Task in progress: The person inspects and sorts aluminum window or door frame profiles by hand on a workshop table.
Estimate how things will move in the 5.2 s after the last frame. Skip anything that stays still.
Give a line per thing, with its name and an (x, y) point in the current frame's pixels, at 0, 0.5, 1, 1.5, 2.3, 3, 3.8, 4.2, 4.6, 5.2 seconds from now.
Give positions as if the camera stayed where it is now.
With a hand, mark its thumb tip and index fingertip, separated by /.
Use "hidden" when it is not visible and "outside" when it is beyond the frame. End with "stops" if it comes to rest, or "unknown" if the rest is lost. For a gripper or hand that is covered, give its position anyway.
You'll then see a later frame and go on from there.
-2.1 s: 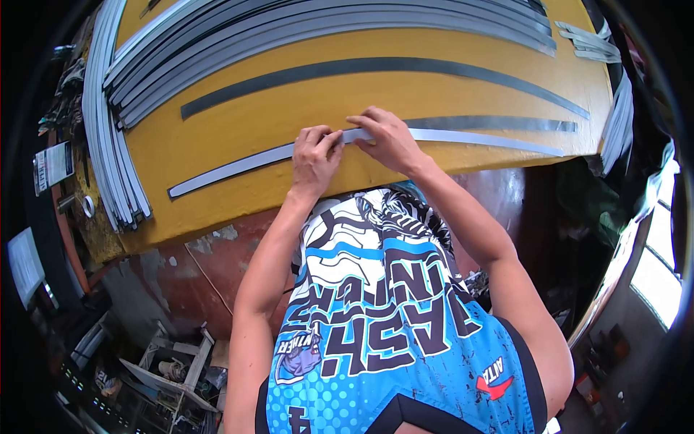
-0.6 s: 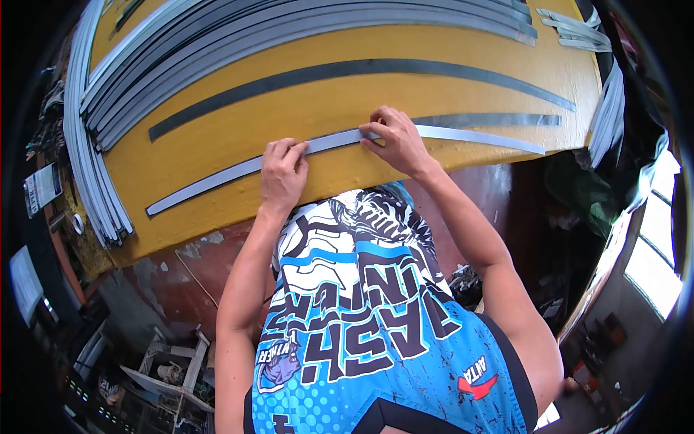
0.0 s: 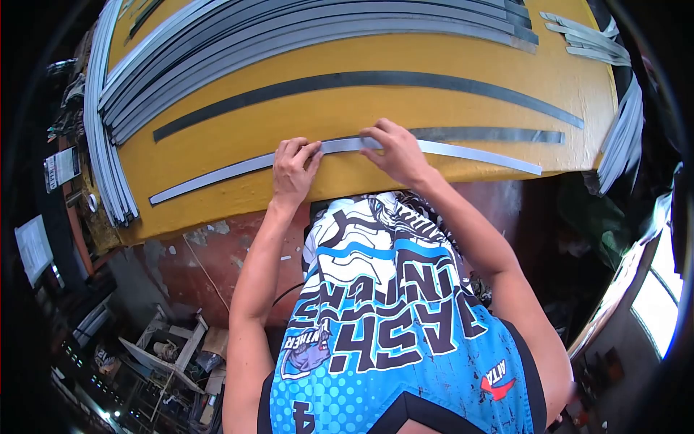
light gray strip with dark backing: (340, 144) (347, 143) (348, 143) (346, 144) (383, 139) (399, 136) (397, 136) (399, 137) (399, 137) (379, 139)
left hand: (318, 154)/(316, 144) (318, 153)/(316, 145) (319, 153)/(317, 146) (320, 153)/(318, 145) (374, 144)/(376, 135) (380, 145)/(379, 135) unknown
right hand: (364, 151)/(363, 134) (389, 147)/(390, 136) (393, 144)/(390, 134) (393, 145)/(392, 135) (394, 146)/(394, 134) (445, 142)/(445, 132) stops

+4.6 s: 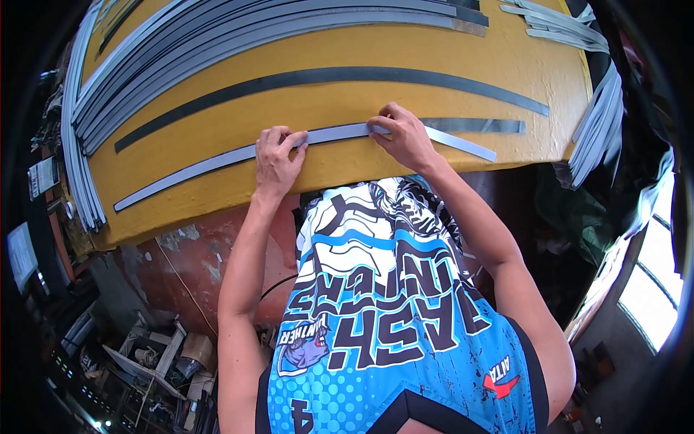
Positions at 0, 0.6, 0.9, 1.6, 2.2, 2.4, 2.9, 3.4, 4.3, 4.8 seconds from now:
light gray strip with dark backing: (323, 136) (302, 140) (312, 137) (315, 136) (317, 137) (316, 137) (327, 135) (335, 134) (356, 130) (362, 131)
left hand: (303, 146)/(303, 134) (352, 140)/(352, 129) (362, 134)/(362, 127) (369, 137)/(366, 126) (370, 136)/(366, 126) unknown
right hand: (374, 135)/(371, 125) (372, 135)/(370, 125) (376, 134)/(375, 123) (425, 133)/(422, 122) (425, 133)/(422, 122) (425, 133)/(422, 123) (424, 132)/(422, 123) (423, 132)/(421, 123) (426, 133)/(423, 119) (464, 132)/(463, 121)

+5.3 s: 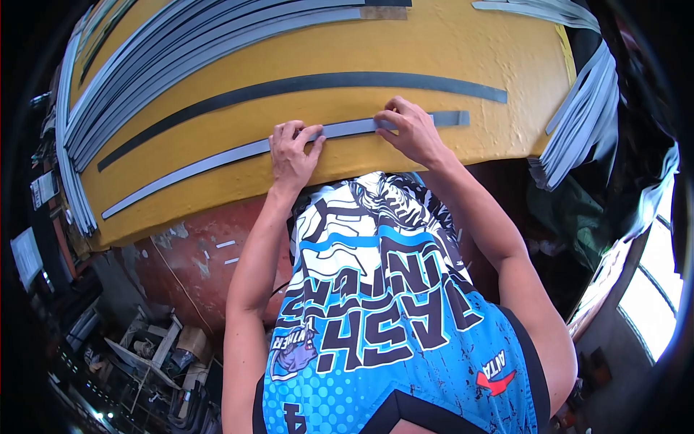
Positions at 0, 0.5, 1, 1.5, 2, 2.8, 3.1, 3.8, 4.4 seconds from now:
light gray strip with dark backing: (265, 146) (278, 142) (293, 139) stops
left hand: (322, 139)/(318, 128) (338, 139)/(339, 127) (367, 132)/(366, 122) (374, 132)/(366, 120) (375, 132)/(366, 122) (408, 127)/(407, 112) (419, 126)/(415, 114) stops
right hand: (380, 132)/(378, 122) (378, 131)/(377, 120) (394, 131)/(394, 114) (413, 128)/(414, 118) (413, 128)/(412, 115) (438, 125)/(439, 114) stops

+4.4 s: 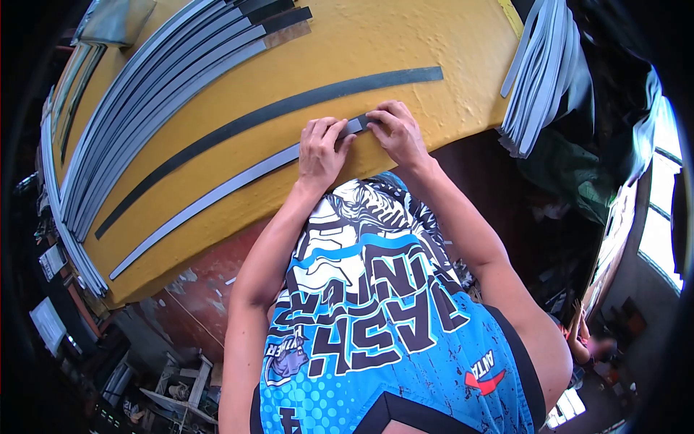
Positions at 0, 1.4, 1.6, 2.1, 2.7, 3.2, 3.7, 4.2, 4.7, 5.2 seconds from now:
light gray strip with dark backing: (241, 180) (243, 178) (241, 181) (240, 181) (244, 185) (233, 188) (234, 187) (238, 188) (216, 172) (195, 122)
left hand: (353, 137)/(344, 122) (356, 164)/(348, 132) (350, 171)/(336, 134) (326, 179)/(306, 145) (184, 236)/(161, 225) (132, 266)/(120, 264) (122, 271)/(115, 272) (113, 273)/(112, 275) (100, 269)/(103, 269) (82, 223)/(88, 224)
right hand: (371, 126)/(370, 116) (360, 150)/(347, 128) (359, 158)/(343, 128) (325, 171)/(313, 140) (314, 162)/(330, 126) (333, 130)/(374, 112) (334, 129)/(384, 113) (378, 106)/(387, 109) (363, 57)/(362, 71) (279, 35)/(288, 44)

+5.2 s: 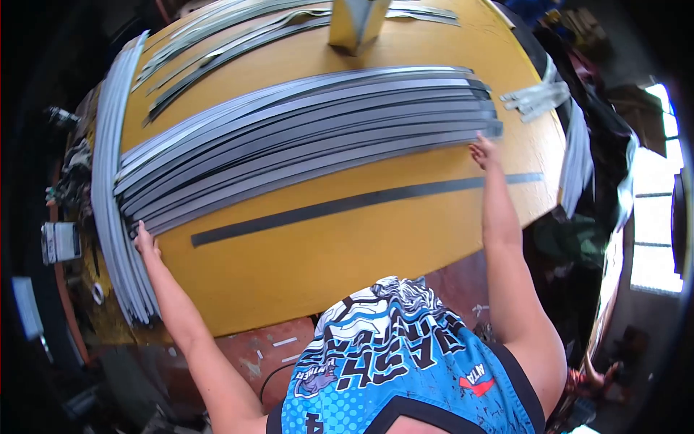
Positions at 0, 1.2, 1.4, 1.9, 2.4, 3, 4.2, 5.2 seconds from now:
light gray strip with dark backing: (317, 166) (315, 147) stops
long dark gray strip: (369, 199) (367, 202) (367, 198) (363, 213) (349, 222) (349, 217) (352, 230) (358, 215)
left hand: (139, 217)/(143, 224) (174, 257)/(180, 250) (177, 258)/(184, 251) (182, 265)/(178, 258) (177, 272)/(183, 255) (178, 288)/(177, 261) (172, 294)/(173, 287) (162, 281)/(160, 286)
right hand: (476, 130)/(475, 138) (479, 182)/(493, 190) (488, 181)/(502, 192) (495, 195)/(496, 197) (490, 199)/(485, 196) (499, 193)/(493, 194) (538, 205)/(530, 194) (529, 180)/(529, 185)

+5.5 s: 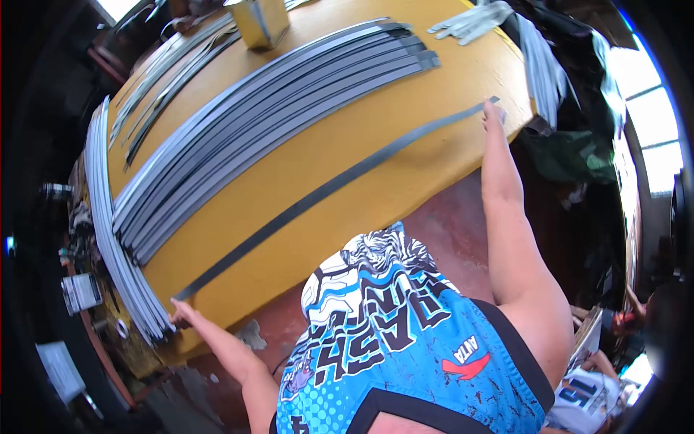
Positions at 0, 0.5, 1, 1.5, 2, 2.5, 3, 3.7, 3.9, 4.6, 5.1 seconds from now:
long dark gray strip: (336, 182) (330, 186) (315, 202) (324, 198) (371, 173) (418, 148) (407, 156) (399, 161) (401, 161) (405, 160) (419, 149)
thin light gray strip: hidden hidden hidden hidden hidden hidden hidden hidden (482, 18) (488, 14) (554, 5)
left hand: (170, 297)/(171, 315) (239, 251)/(229, 248) (252, 257)/(237, 250) (291, 238)/(281, 231) (372, 192)/(366, 179) (398, 165)/(396, 162) (401, 164)/(396, 167) (395, 166)/(388, 170) stops
right hand: (482, 96)/(487, 107) (446, 125)/(456, 118) (448, 124)/(455, 115) (457, 125)/(465, 116) (473, 111)/(480, 106) (489, 91)/(491, 92) (458, 38)/(457, 43) (449, 44)/(453, 41) (438, 37)/(441, 35) (448, 27)/(449, 27) unknown

